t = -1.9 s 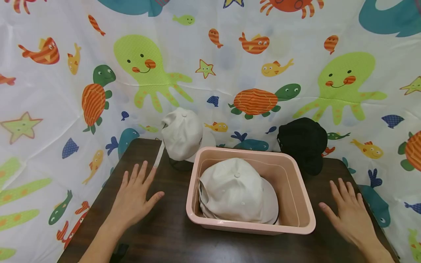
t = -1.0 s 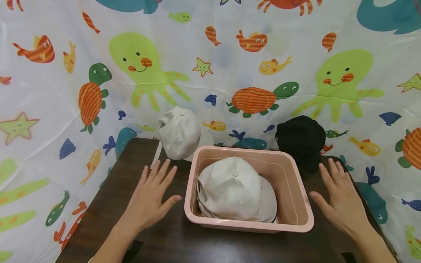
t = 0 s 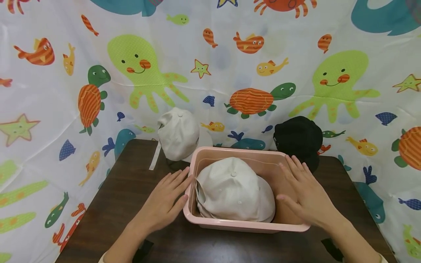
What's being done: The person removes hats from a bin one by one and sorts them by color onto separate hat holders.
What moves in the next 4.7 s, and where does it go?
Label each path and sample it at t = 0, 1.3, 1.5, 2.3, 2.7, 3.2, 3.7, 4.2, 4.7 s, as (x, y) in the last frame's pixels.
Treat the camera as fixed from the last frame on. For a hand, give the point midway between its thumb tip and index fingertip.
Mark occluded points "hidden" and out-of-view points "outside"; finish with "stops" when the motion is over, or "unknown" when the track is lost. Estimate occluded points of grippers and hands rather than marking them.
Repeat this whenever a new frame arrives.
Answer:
white baseball cap: (232, 188) (232, 188) (232, 188) (232, 190) (235, 187) (242, 182) (245, 173) (242, 156) (233, 136)
right hand: (275, 179) (247, 186) (245, 186) (248, 182) (253, 176) (259, 166) (259, 156) (259, 135) (249, 114)

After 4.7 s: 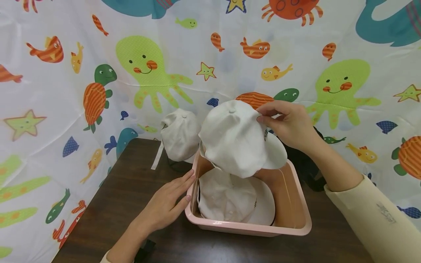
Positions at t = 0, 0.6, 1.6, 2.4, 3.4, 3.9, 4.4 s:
white baseball cap: (238, 138) (221, 119) (194, 109) (184, 123) (181, 130) (180, 133) (180, 134)
right hand: (254, 117) (238, 98) (208, 88) (195, 105) (191, 111) (192, 117) (193, 122)

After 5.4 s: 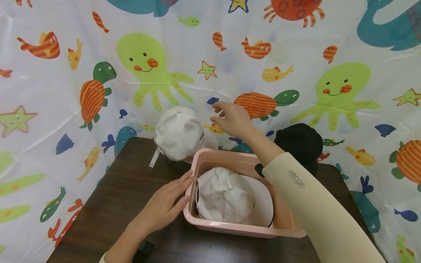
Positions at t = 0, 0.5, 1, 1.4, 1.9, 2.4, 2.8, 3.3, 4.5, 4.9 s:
right hand: (208, 113) (221, 116) (234, 126) (245, 138) (249, 161) (245, 175) (241, 184) (238, 190) (239, 194) (243, 190)

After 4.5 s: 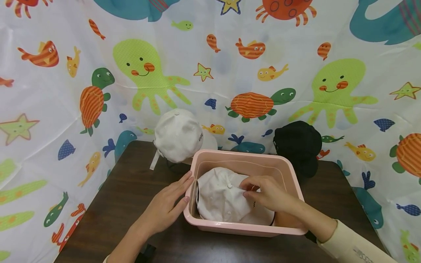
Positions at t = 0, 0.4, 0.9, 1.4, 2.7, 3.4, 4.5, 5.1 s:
white baseball cap: (231, 196) (231, 195) (235, 192) (239, 188) (245, 168) (238, 151) (223, 123) (214, 114)
right hand: (238, 193) (241, 189) (247, 182) (252, 174) (259, 152) (255, 133) (240, 103) (233, 94)

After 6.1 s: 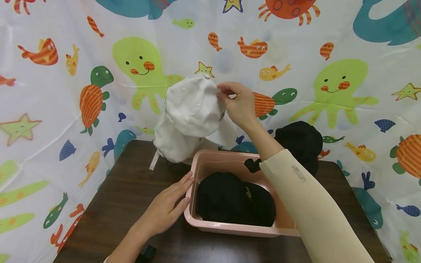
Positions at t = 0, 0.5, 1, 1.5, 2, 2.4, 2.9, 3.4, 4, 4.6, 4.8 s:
white baseball cap: (196, 107) (190, 111) (183, 118) (181, 124) (180, 129) (179, 130) stops
right hand: (213, 89) (205, 95) (196, 100) (194, 106) (193, 112) (190, 115) (191, 119) (192, 120) (195, 114) (210, 108) (216, 108)

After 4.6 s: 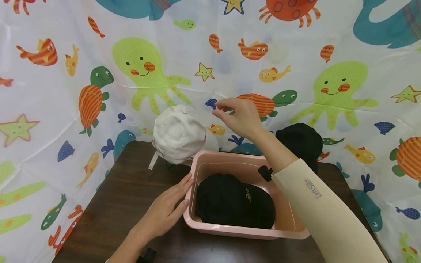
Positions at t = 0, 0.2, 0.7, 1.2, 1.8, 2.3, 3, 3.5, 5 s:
right hand: (210, 109) (216, 110) (233, 116) (241, 140) (246, 158) (248, 170) (241, 182) (236, 185) (229, 195)

